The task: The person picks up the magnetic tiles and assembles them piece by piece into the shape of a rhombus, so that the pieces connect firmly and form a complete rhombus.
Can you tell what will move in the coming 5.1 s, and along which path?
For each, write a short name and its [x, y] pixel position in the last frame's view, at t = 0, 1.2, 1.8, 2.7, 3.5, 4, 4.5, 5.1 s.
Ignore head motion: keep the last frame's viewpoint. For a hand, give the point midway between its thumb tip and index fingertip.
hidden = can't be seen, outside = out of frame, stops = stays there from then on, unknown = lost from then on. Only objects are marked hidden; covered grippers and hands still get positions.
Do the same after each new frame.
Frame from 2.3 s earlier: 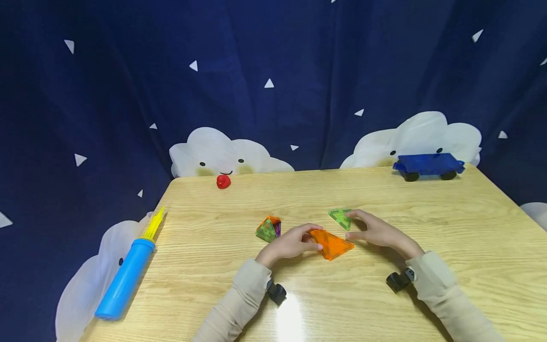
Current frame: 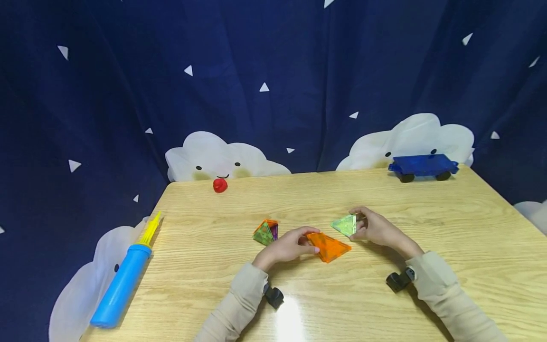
green triangular magnetic tile: [346, 225] [337, 227] [337, 226] [336, 229] [332, 231] [332, 232] [332, 233] [332, 238]
left hand: [322, 240] [321, 235] [321, 235] [319, 230] [325, 230] stops
right hand: [351, 225] [347, 219] [346, 219] [342, 222] [334, 228] [333, 232] stops

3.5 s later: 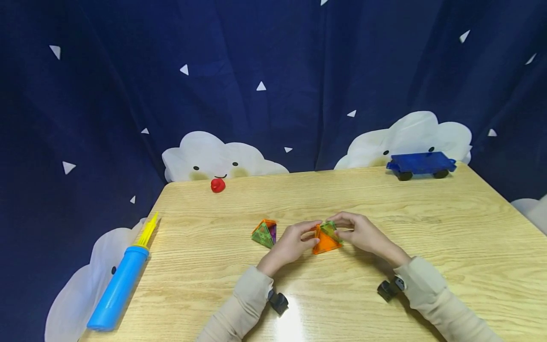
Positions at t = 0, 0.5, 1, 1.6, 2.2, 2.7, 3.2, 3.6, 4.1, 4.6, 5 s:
green triangular magnetic tile: [331, 231] [330, 231] [330, 233] [330, 238] [331, 240] stops
left hand: [323, 230] [326, 230] [326, 230] [323, 228] [332, 236] [330, 237] [328, 235] [313, 222] [279, 217] [267, 226] [269, 227]

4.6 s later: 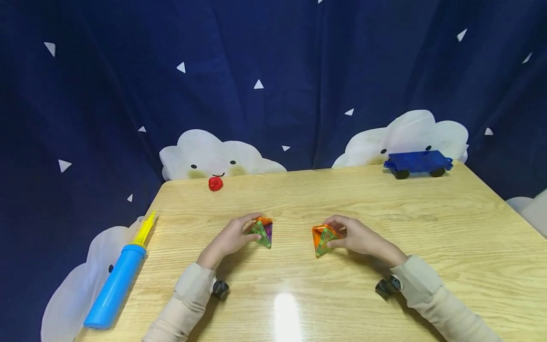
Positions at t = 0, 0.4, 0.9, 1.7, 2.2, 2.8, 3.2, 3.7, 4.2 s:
green triangular magnetic tile: [326, 241] [325, 241] [321, 237] [313, 234] [309, 237] [308, 237] stops
orange magnetic tile assembly: [319, 235] [319, 235] [315, 232] [308, 229] [305, 230] [303, 229] [306, 227] stops
green, purple and orange tile pyramid: [263, 231] [265, 233] [273, 235] [285, 236] [291, 238] stops
left hand: [265, 225] [267, 226] [276, 229] [288, 229] [295, 231] stops
right hand: [327, 235] [326, 235] [322, 232] [316, 229] [311, 231] [311, 230] [305, 231] [303, 232] [306, 228]

